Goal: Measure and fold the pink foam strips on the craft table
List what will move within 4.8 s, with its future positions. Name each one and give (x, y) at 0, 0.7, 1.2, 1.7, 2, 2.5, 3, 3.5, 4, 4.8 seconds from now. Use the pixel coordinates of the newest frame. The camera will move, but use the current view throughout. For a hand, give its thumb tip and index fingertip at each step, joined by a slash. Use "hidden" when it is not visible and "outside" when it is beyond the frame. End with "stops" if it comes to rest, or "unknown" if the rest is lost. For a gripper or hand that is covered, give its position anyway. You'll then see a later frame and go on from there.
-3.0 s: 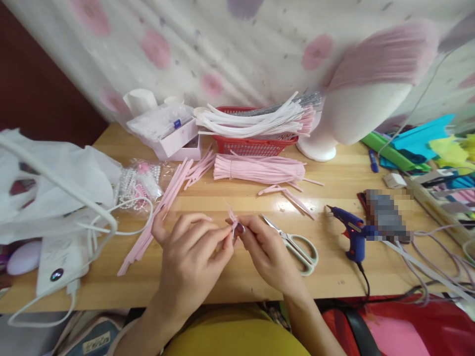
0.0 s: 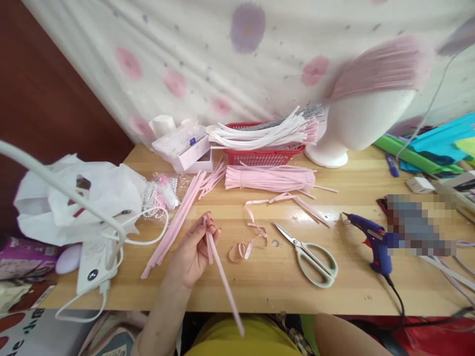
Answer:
pink foam strip: (221, 272) (210, 269) (206, 253) (214, 207) stops
pink foam strip: hidden hidden hidden hidden (170, 222) (243, 226) (211, 206) (228, 215) (204, 199) (192, 208)
pale pink measuring ribbon: (254, 235) (254, 235) (250, 230) (251, 239) (250, 242) (257, 247) (255, 243) (252, 246) (249, 250) (250, 252)
left hand: (206, 226)/(205, 216) (214, 216)/(208, 221) (213, 198)/(215, 206) (189, 205)/(191, 204) (179, 202)/(183, 206) (222, 220)/(234, 224) (254, 222)/(253, 224) (238, 209)/(237, 217) (238, 210)/(238, 214) (237, 218)/(233, 219)

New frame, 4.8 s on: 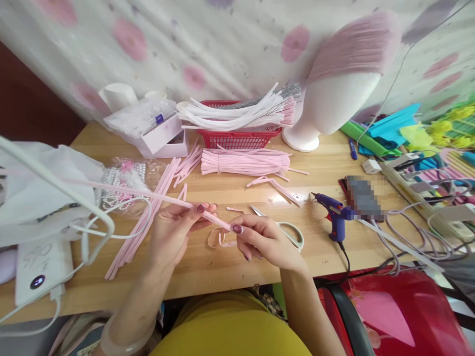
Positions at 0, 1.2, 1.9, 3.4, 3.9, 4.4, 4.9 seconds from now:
pink foam strip: (156, 196) (157, 200) (153, 185) (254, 227) (241, 225) (236, 225) (231, 218)
pale pink measuring ribbon: (224, 236) (223, 235) (224, 233) (241, 241) (238, 237) stops
left hand: (209, 203)/(206, 205) (210, 204)/(208, 204) (197, 197)/(187, 181) (248, 224)/(244, 236) (211, 226)/(224, 242) (200, 233)/(229, 244) (208, 213)/(223, 201)
right hand: (233, 227)/(219, 236) (232, 225)/(223, 234) (236, 225)/(228, 233) (262, 227)/(260, 238) stops

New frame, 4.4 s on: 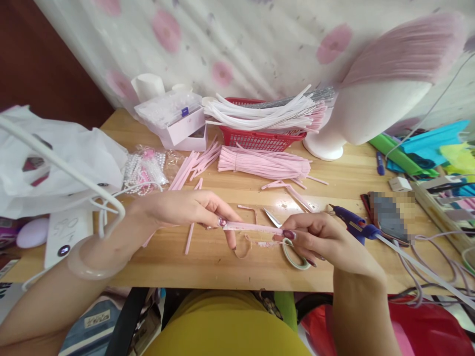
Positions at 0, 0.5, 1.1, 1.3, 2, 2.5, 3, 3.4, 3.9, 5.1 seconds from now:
pink foam strip: (191, 231) (191, 231) (191, 231) (191, 231) (191, 231) (191, 231) (191, 231) (199, 195) (240, 222) (228, 223)
pink foam strip: (254, 227) (248, 219) (223, 181) (218, 184) (219, 235) (228, 234) (245, 216) (248, 218) (237, 223) (230, 224)
left hand: (218, 230)/(246, 246) (225, 211)/(240, 201) (217, 183)/(224, 167) (220, 184)/(219, 171) (238, 207)/(221, 195) (227, 202)/(242, 219) (196, 190)/(196, 184) (204, 198)/(203, 202) (234, 201)/(239, 202) (228, 173)/(225, 179)
right hand: (284, 231)/(279, 244) (282, 231)/(278, 242) (286, 227)/(276, 239) (281, 196)/(280, 183) (234, 229)/(217, 240) (223, 233)/(217, 217) (241, 211)/(231, 218) (242, 211)/(240, 220) (235, 207)/(226, 211) (227, 224)/(223, 233)

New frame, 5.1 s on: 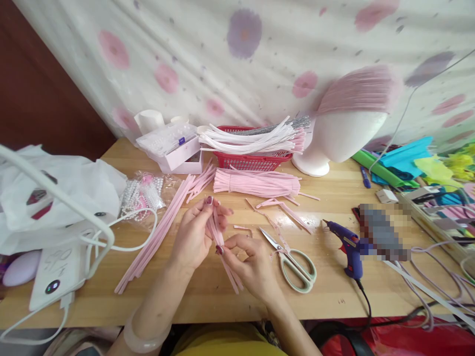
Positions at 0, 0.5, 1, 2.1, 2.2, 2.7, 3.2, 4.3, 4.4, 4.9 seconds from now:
pink foam strip: (221, 247) (216, 256) (223, 264) (192, 233) stops
pink foam strip: (224, 247) (219, 255) (227, 262) (209, 230) stops
pink foam strip: hidden hidden hidden hidden hidden (152, 235) (155, 226) stops
left hand: (220, 198)/(218, 203) (198, 191)/(197, 195) (214, 186)/(215, 195) (187, 207)/(191, 203) (182, 209)/(186, 206) (164, 207)/(165, 207) (160, 205)/(164, 202) (160, 213)/(162, 218) (157, 211)/(161, 212) (156, 210)/(163, 208)
right hand: (222, 247)/(219, 257) (217, 250)/(212, 259) (221, 244)/(212, 245) (236, 232)/(232, 233) (235, 233)/(233, 236) (250, 229)/(248, 234) (290, 222)/(284, 226) (308, 219)/(299, 222) (306, 218)/(296, 220) (293, 216)/(286, 219)

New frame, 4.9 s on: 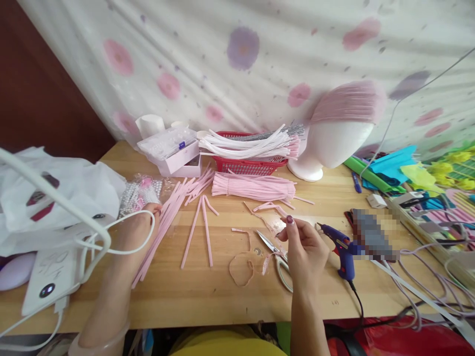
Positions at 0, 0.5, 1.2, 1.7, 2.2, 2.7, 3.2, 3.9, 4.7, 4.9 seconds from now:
pink foam strip: (152, 227) (194, 233) (266, 243) (337, 239) (286, 226) (218, 231) (219, 230) (206, 224) (212, 233) (213, 229)
pale pink measuring ribbon: (245, 264) (245, 264) (245, 264) (245, 264) (252, 247) (223, 255) (227, 256) (222, 229) (222, 253) (224, 257)
right hand: (289, 218)/(282, 221) (187, 222)/(180, 216) (261, 240)/(254, 250) (341, 243)/(321, 242) (287, 228)/(279, 244) (223, 232)/(231, 257) (222, 232)/(221, 252) (240, 226)/(232, 231) (223, 247)/(213, 248) (229, 241)/(211, 248)

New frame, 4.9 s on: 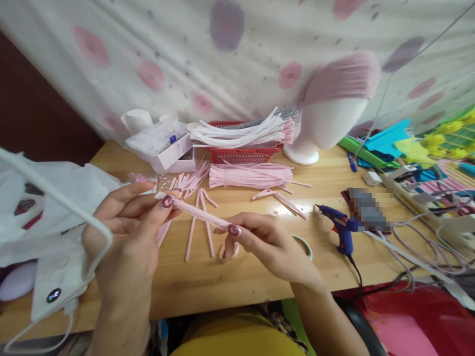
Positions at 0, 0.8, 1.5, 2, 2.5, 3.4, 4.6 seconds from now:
pink foam strip: (212, 219) (220, 218) (220, 212) (222, 211) (221, 212) (223, 215) (231, 214)
pale pink measuring ribbon: (226, 245) (227, 244) (228, 240) (230, 241) (227, 243) (228, 244) (233, 197)
left hand: (173, 197)/(150, 185) (184, 199)/(160, 190) (191, 196)/(167, 192) (193, 197)/(172, 194) (194, 196)/(170, 194) (197, 199)/(173, 189) (224, 218)/(227, 232)
right hand: (229, 229)/(212, 237) (236, 225)/(222, 233) (240, 220)/(236, 241) (242, 218)/(238, 238) (240, 219)/(238, 240) (241, 222)/(236, 240) (236, 215)/(227, 215)

